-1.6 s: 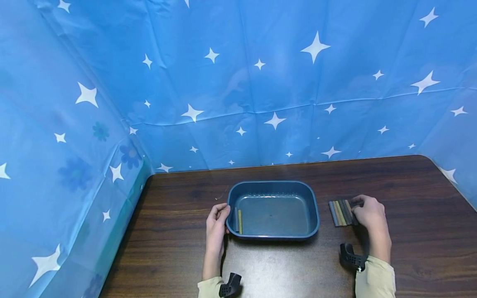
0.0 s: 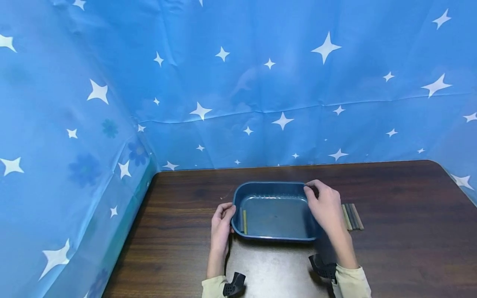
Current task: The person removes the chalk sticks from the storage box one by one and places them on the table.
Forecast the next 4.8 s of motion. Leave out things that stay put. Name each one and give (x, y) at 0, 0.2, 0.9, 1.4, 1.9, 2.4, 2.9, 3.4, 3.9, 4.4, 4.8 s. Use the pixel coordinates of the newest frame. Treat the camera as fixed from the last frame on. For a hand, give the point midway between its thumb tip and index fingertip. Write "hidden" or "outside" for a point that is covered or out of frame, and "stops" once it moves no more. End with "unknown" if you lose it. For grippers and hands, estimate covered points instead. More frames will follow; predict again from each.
yellow chalk stick: (244, 222) (244, 222) (244, 222) (244, 220) (244, 219) (247, 216) (253, 210) (270, 206) (292, 201) (314, 196) (329, 196)
right hand: (295, 184) (275, 190) (239, 207) (235, 209) (235, 209) (238, 206) (243, 198) (260, 194) (282, 189) (302, 184) (316, 185)

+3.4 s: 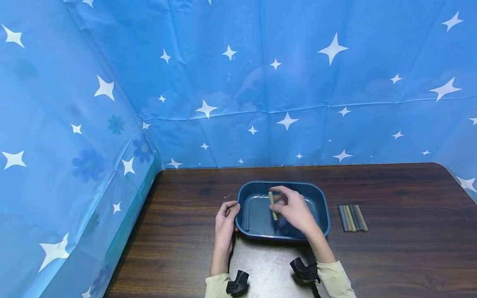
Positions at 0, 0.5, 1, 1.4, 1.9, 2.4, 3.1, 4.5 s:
yellow chalk stick: (273, 206) (296, 201) (318, 197) (333, 197) (347, 201) (362, 210) (366, 216) hidden
right hand: (264, 194) (285, 189) (306, 185) (320, 186) (333, 190) (348, 198) (352, 205) (327, 182)

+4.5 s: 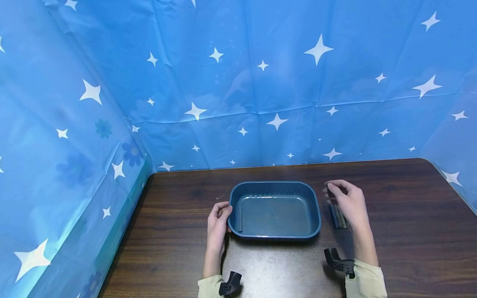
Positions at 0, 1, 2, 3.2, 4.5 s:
blue-gray chalk stick: (240, 219) (240, 219) (240, 219) (236, 218) (265, 200)
right hand: (317, 180) (251, 200) (234, 212) (230, 210) (257, 190)

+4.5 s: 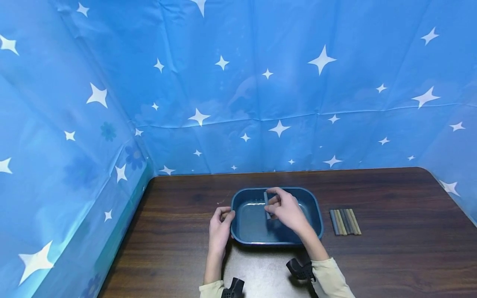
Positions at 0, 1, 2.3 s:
blue-gray chalk stick: (267, 205) (327, 201) (360, 220)
right hand: (258, 195) (315, 193) (346, 210)

